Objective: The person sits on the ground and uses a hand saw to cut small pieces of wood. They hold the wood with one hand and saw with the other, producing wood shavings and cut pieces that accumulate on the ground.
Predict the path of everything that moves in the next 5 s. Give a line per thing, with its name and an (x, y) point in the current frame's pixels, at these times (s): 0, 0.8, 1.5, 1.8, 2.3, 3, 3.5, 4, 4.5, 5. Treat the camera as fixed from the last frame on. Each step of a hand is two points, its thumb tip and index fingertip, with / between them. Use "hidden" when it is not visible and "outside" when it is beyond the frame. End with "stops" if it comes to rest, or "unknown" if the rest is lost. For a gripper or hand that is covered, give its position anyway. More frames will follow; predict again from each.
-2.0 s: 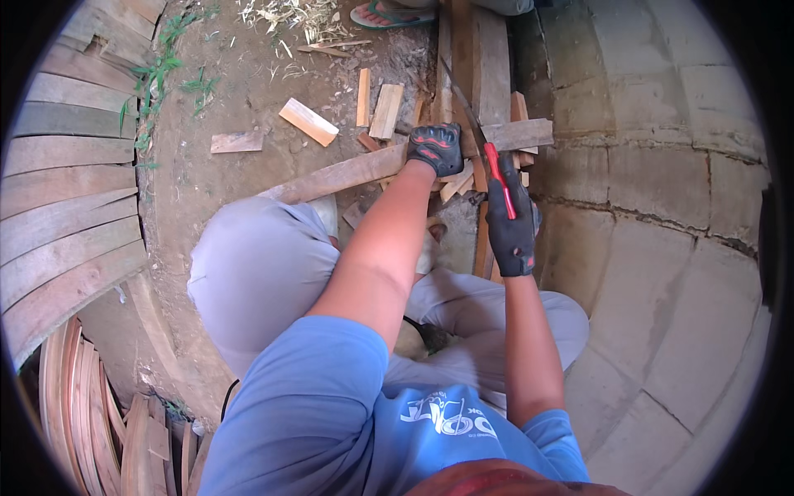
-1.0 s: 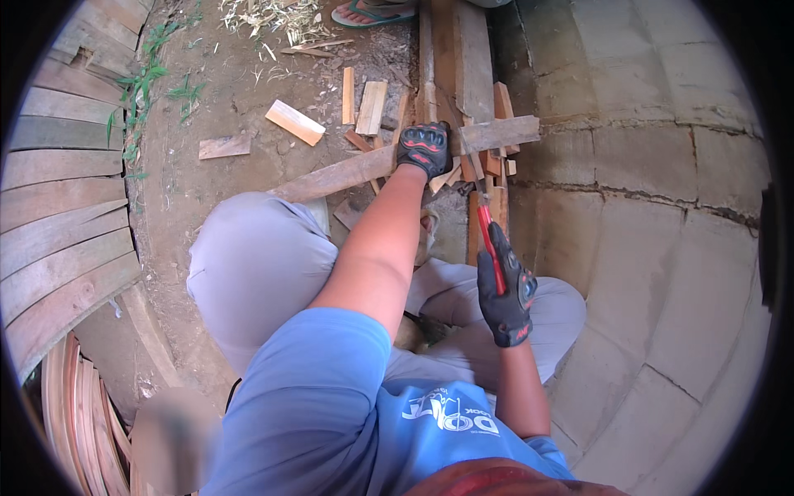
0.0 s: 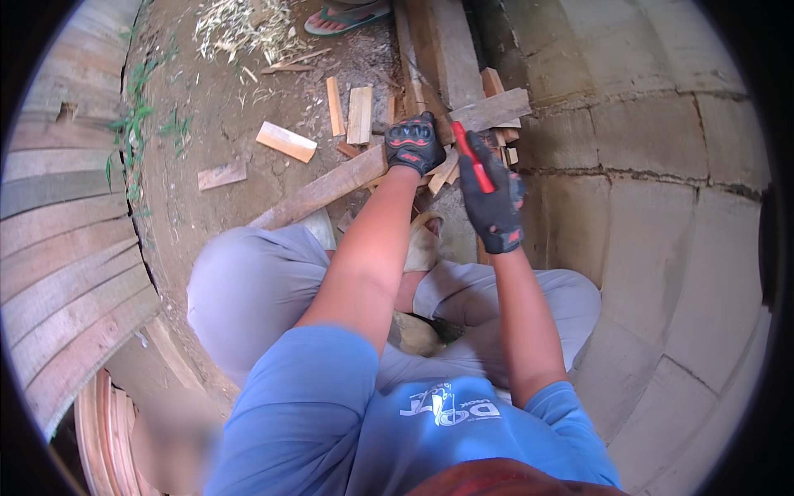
red-handled hand saw: (457, 128) (450, 136) (484, 214) (509, 247) (514, 243) (428, 97) (457, 125) (482, 182) (423, 91) (431, 97)
long curved wooden plank: (382, 160) (380, 152) (383, 152) (388, 152) (379, 160) (370, 166) (372, 166) (375, 163) (363, 171) (371, 168)
left hand: (436, 140)/(428, 127) (430, 141)/(409, 130) (425, 147)/(414, 129) (425, 146)/(415, 127) (424, 146)/(418, 129) (435, 145)/(424, 136) (432, 147)/(424, 132) (430, 150)/(424, 133) (434, 138)/(425, 124) (433, 145)/(429, 134)
right hand: (466, 160)/(470, 134) (455, 180)/(458, 150) (495, 261)/(502, 232) (515, 303)/(526, 270) (526, 296)/(534, 267) (440, 125)/(442, 103) (477, 163)/(478, 140) (501, 228)/(505, 201) (433, 108)/(438, 95) (443, 122)/(446, 104)

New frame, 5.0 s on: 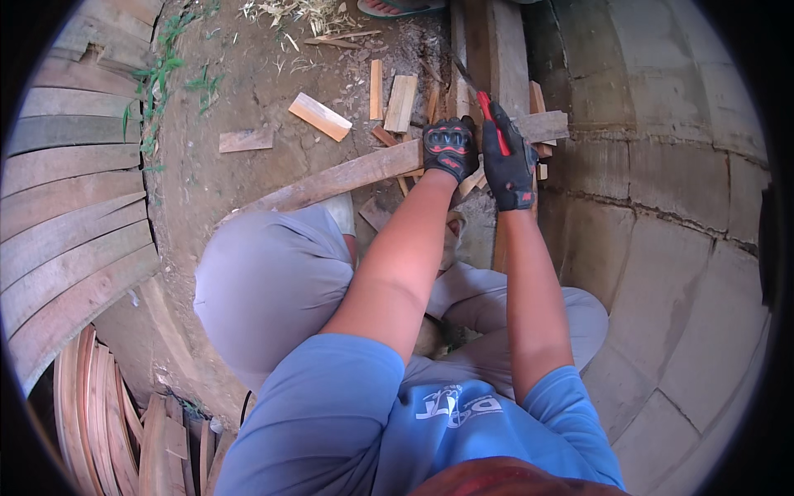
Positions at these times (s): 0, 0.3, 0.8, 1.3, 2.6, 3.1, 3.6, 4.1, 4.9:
red-handled hand saw: (481, 98) (503, 142) (535, 234) (484, 106) (524, 220) (507, 144) (503, 166) (506, 140) (502, 150)
right hand: (490, 125)/(495, 108) (517, 182)/(520, 158) (542, 284)/(549, 256) (491, 133)/(494, 117) (529, 266)/(535, 240) (509, 180)/(512, 155) (506, 206)/(512, 182) (517, 176)/(519, 152) (510, 203)/(515, 178)

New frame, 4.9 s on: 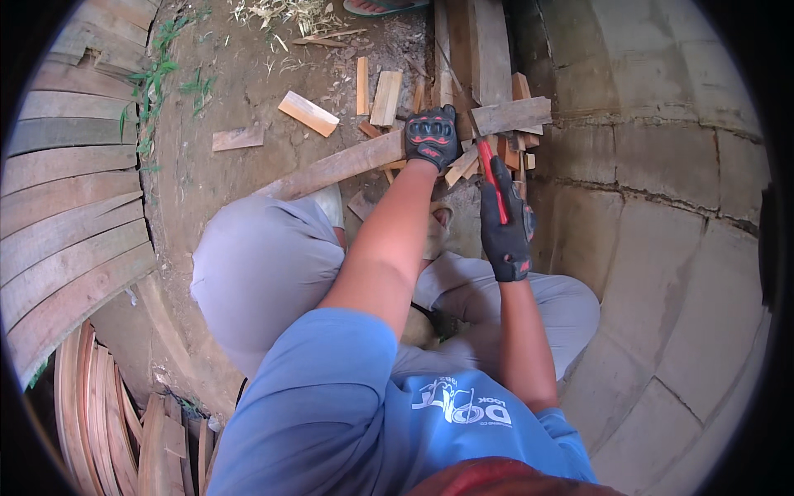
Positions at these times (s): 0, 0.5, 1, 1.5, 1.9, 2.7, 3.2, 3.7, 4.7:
red-handled hand saw: (480, 141) (487, 182) (501, 183) (485, 134) (486, 142) (496, 145) (505, 186) (495, 161) (488, 131)
right hand: (490, 193)/(495, 168) (493, 227)/(500, 197) (512, 230)/(519, 200) (500, 168)/(503, 146) (494, 182)/(498, 159) (507, 189)/(512, 162) (524, 236)/(529, 207) (504, 205)/(510, 179) (504, 168)/(506, 143)

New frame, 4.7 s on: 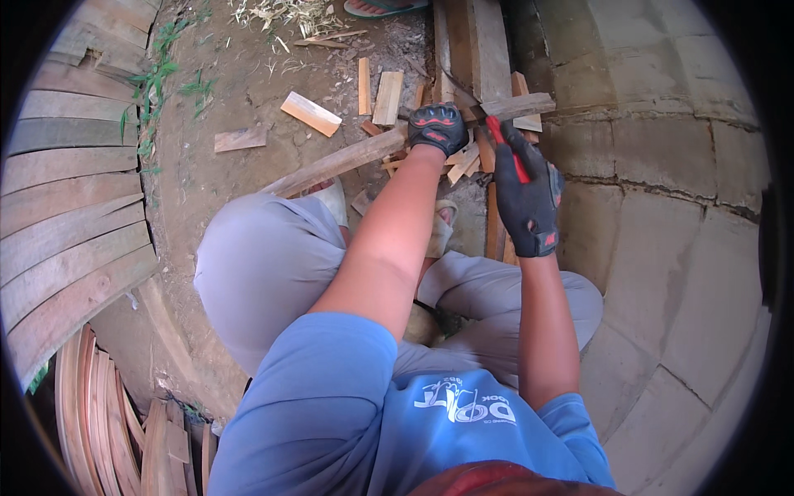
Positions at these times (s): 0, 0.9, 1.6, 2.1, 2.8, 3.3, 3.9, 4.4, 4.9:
red-handled hand saw: (489, 120) (514, 171) (493, 148) (511, 189) (504, 165) (508, 139) (496, 141) (482, 115) (522, 198)
long curved wooden plank: (397, 139) (396, 136) (399, 141) (402, 140) (401, 141) (399, 137) (393, 129) (386, 128) (385, 121)
left hand: (456, 125)/(449, 117) (446, 119)/(439, 114) (449, 124)/(445, 118) (447, 127)/(442, 117) (450, 125)/(445, 118) (447, 125)/(445, 116) (449, 122)/(440, 106) (443, 112)/(439, 100) (440, 110)/(433, 94)
right hand: (505, 155)/(506, 131) (532, 218)/(535, 191) (506, 187)/(508, 163) (519, 239)/(527, 211) (520, 208)/(523, 181) (521, 169)/(523, 150) (509, 181)/(512, 156) (496, 151)/(498, 128) (535, 242)/(539, 217)

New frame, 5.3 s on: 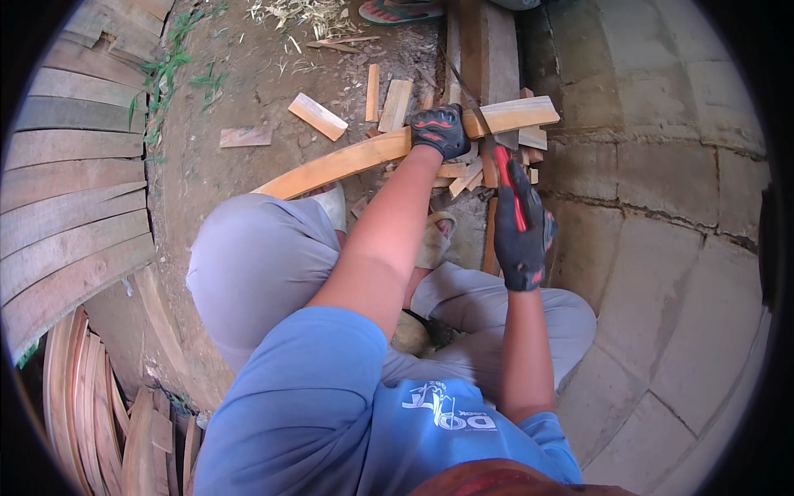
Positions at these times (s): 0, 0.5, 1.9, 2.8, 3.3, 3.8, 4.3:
red-handled hand saw: (498, 148) (508, 179) (488, 117) (500, 133) (526, 207) (623, 202) (580, 184)
long curved wooden plank: (399, 143) (399, 143) (401, 143) (399, 158) (367, 188) (352, 178) (418, 142)
left hand: (459, 134)/(453, 118) (457, 132)/(452, 118) (462, 137)/(454, 119) (451, 141)/(438, 132) (446, 181)/(433, 163) (415, 182)/(406, 158) (465, 154)/(453, 122)
right hand: (505, 189)/(512, 165) (518, 221)/(525, 195) (503, 150)/(506, 128) (520, 161)/(521, 145) (545, 246)/(548, 224) (621, 240)/(629, 222) (576, 204)/(580, 186)

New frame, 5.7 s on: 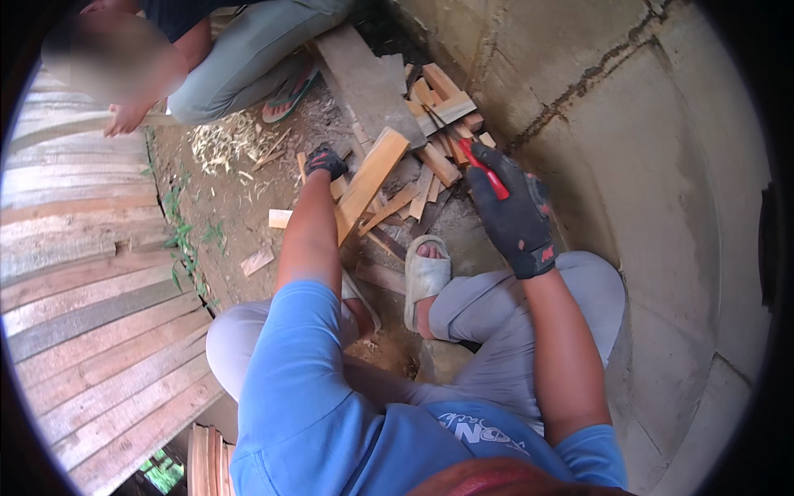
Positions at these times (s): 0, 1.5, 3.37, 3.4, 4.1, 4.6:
long curved wooden plank: (354, 202) (341, 193) (331, 204) (332, 202) (336, 208) (326, 244)
left hand: (344, 166)/(325, 150) (392, 164)/(361, 146) (375, 193)/(343, 170) (375, 193)/(343, 170) (378, 198)/(346, 168) (332, 263)/(313, 227)
right hand: (477, 171)/(477, 149) (467, 158)/(465, 140) (463, 158)/(462, 141) (463, 158)/(462, 142) (472, 153)/(471, 134) (486, 155)/(486, 134)

